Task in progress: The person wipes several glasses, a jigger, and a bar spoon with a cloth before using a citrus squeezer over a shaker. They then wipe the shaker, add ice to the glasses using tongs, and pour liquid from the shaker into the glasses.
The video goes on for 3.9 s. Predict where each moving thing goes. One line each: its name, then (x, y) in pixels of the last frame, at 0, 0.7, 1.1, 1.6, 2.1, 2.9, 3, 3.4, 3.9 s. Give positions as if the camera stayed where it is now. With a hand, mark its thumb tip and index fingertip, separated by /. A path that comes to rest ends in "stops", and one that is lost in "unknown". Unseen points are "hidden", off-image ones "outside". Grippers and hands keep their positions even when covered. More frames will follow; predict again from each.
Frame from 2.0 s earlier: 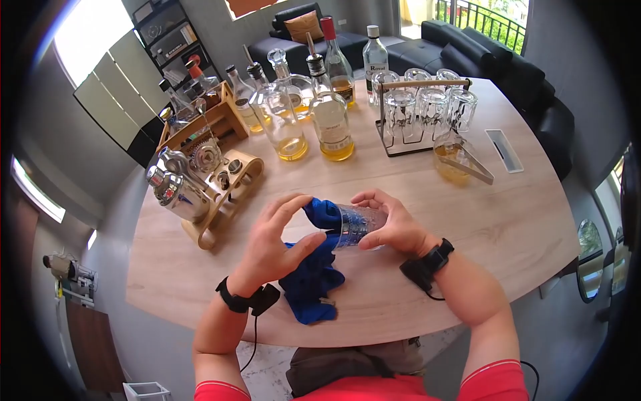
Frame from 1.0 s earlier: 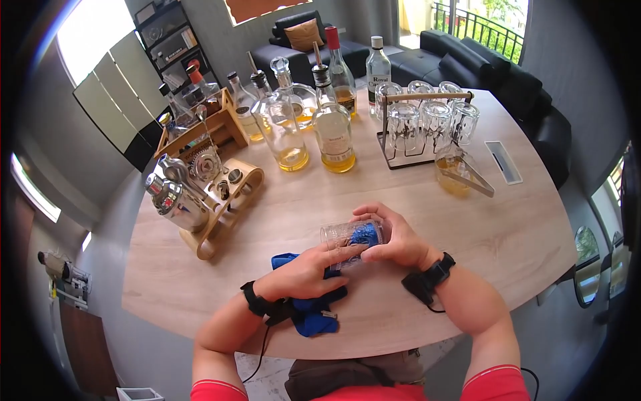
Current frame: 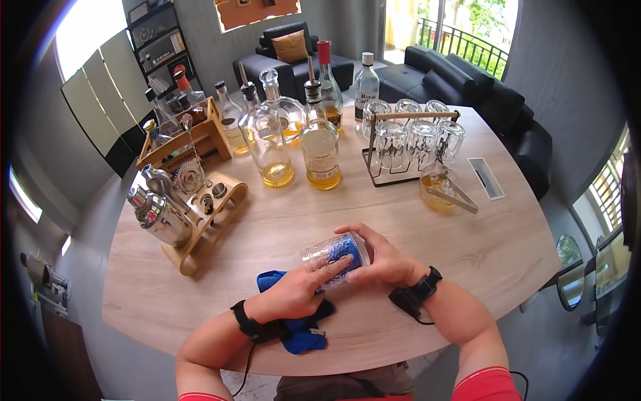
blue cloth: (301, 321) (303, 321) (314, 294) (307, 284) (317, 283) (312, 290) (315, 293) (311, 279) (312, 292)
clear patterned drinking glass: (335, 258) (338, 250) (361, 231) (350, 248) (351, 265) (349, 259) (354, 251) (352, 246) (350, 258)
left hand: (320, 293)/(350, 256) (321, 287)/(347, 265) (306, 268)/(317, 242) (311, 252)/(327, 243) (333, 262)/(330, 229) (313, 240)/(320, 228) (316, 243)/(319, 225) (344, 267)/(319, 224) (330, 262)/(321, 230)
right hand: (348, 276)/(336, 232) (353, 245)/(341, 230) (381, 212)/(358, 216) (365, 246)/(347, 217) (348, 240)/(325, 242) (361, 245)/(334, 235) (368, 230)/(333, 232) (364, 219)/(327, 232) (360, 244)/(330, 248)

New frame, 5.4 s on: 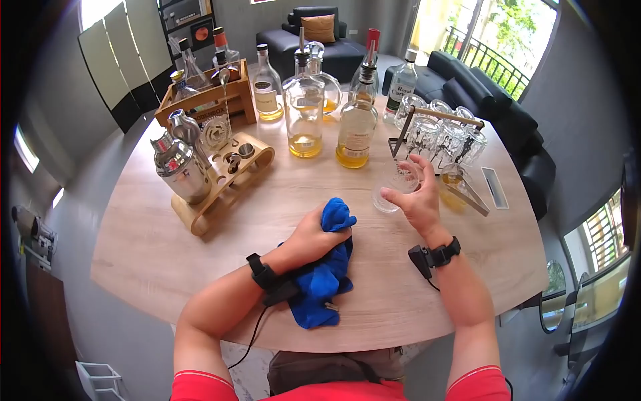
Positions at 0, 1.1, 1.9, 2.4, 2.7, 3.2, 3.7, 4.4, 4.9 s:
blue cloth: (324, 269) (271, 277) (253, 263) (260, 257) (275, 269) (280, 280) stops
steel jigger: (245, 151) (245, 151) (264, 139) (306, 204) (314, 208) (310, 214) (306, 210) (311, 198) (291, 221)
left hand: (349, 232)/(344, 218) (276, 246)/(269, 218) (250, 224)/(251, 196) (249, 213)/(242, 200) (286, 229)/(295, 203) (295, 251)/(300, 224) (294, 246)/(302, 224) (288, 244)/(299, 221) (289, 225)/(288, 199)
right hand: (381, 194)/(408, 157) (259, 159)/(266, 147) (271, 119)/(277, 120) (307, 208)/(304, 195) (307, 215)/(304, 198) (302, 227)/(299, 210) (301, 224)/(305, 207) (312, 197)/(304, 196) (293, 223)/(284, 221)

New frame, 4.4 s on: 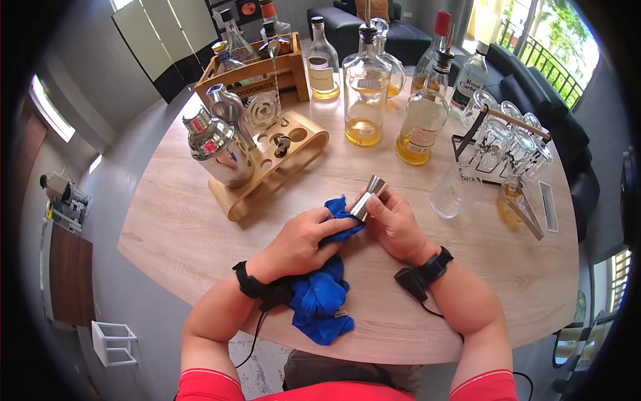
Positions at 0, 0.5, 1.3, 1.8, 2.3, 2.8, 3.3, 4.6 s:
steel jigger: (369, 197) (342, 220) (357, 214) (362, 209) (361, 211) (366, 206) (364, 202) (351, 143)
left hand: (336, 244)/(351, 221) (341, 228)/(343, 198) (315, 203)/(327, 191) (340, 235)/(339, 211) (340, 249)/(348, 213) (339, 248)/(354, 217) (340, 247)/(358, 216) (328, 212)/(321, 209)
right hand: (370, 197)/(360, 193) (345, 224)/(334, 219) (359, 222)/(359, 203) (361, 217)/(363, 200) (359, 221)/(362, 203) (362, 217)/(364, 199) (362, 210)/(362, 201) (348, 147)/(353, 122)

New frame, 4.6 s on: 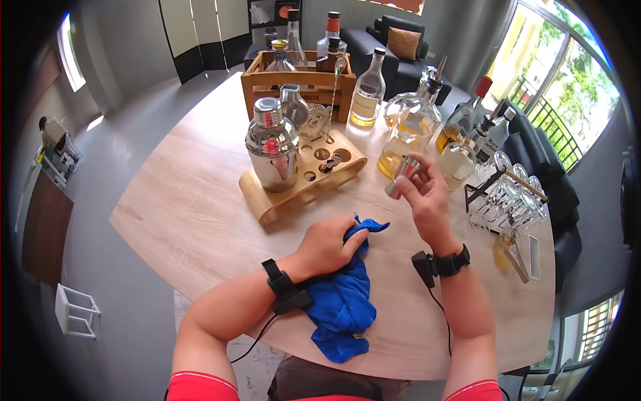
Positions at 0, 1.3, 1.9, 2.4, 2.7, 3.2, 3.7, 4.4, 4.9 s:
steel jigger: (403, 177) (342, 155) stops
twisted steel bar spoon: (334, 98) (334, 98) (335, 99) (348, 106) (373, 118) (434, 147) (426, 194) (409, 237) (405, 238)
left hand: (365, 234)/(356, 230) (364, 238)/(356, 234) (363, 238)/(356, 234) (364, 238)/(355, 233) (364, 237)/(356, 233) (356, 218)/(356, 226) (355, 214)/(365, 209) (357, 225)/(361, 228) (350, 230)/(351, 237)
right hand: (399, 181)/(405, 159) (347, 138)/(353, 131) (328, 127)/(336, 120) (330, 122)/(335, 119) (342, 121)/(348, 120) (403, 150)/(407, 144) (402, 197)/(403, 193) (404, 233)/(397, 234) (401, 235)/(396, 235)

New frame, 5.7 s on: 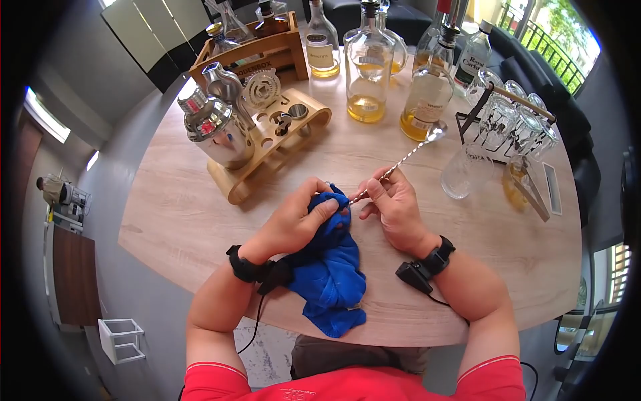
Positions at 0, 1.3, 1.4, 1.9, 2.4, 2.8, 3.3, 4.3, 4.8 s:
blue cloth: (329, 264) (329, 261) (326, 256) (321, 237) (330, 255) (327, 249) (327, 249) (344, 286) (344, 289)
twisted steel bar spoon: (389, 172) (335, 202) (331, 204) (333, 202) (339, 207) (321, 185) (320, 184) (368, 200) (381, 189)
left hand: (334, 205)/(332, 199) (338, 195)/(341, 193) (328, 186)/(332, 184) (278, 155)/(312, 156) (331, 192)/(342, 192) (321, 183)/(331, 180) (324, 186)/(333, 182) (371, 252)/(377, 249) (369, 266)/(376, 259)
right hand: (370, 180)/(368, 179) (344, 221)/(338, 227) (342, 224)/(335, 230) (345, 224)/(340, 228) (344, 227)/(341, 227) (346, 233)/(343, 231) (346, 230)/(344, 229) (365, 199)/(361, 195) (375, 182)/(379, 182)

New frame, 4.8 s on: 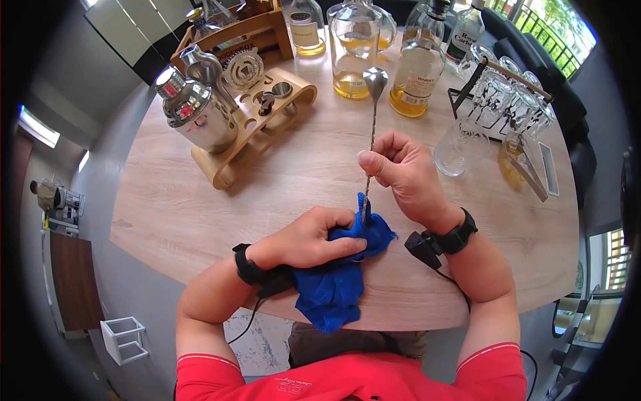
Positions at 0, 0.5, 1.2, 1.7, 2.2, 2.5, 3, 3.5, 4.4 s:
blue cloth: (335, 273) (333, 271) (323, 244) (320, 243) (316, 236) (312, 238) (299, 231) stops
twisted steel bar spoon: (370, 165) (364, 171) (295, 144) (296, 153) (292, 158) (296, 163) (297, 182) (307, 183) (368, 112)
left hand: (360, 248)/(367, 240) (361, 241)/(363, 235) (321, 178)/(327, 171) (319, 174)/(326, 166) (298, 162)/(307, 149) (299, 163)/(309, 151) (260, 137)/(272, 131) (263, 137)/(272, 131) (284, 151)/(280, 154)
right hand: (362, 158)/(368, 158) (362, 163)/(358, 160) (331, 208)/(340, 202) (336, 216)/(339, 211) (336, 213)/(335, 212) (335, 213)/(339, 212) (340, 227)/(342, 237) (341, 222)/(345, 224) (358, 140)/(358, 139)

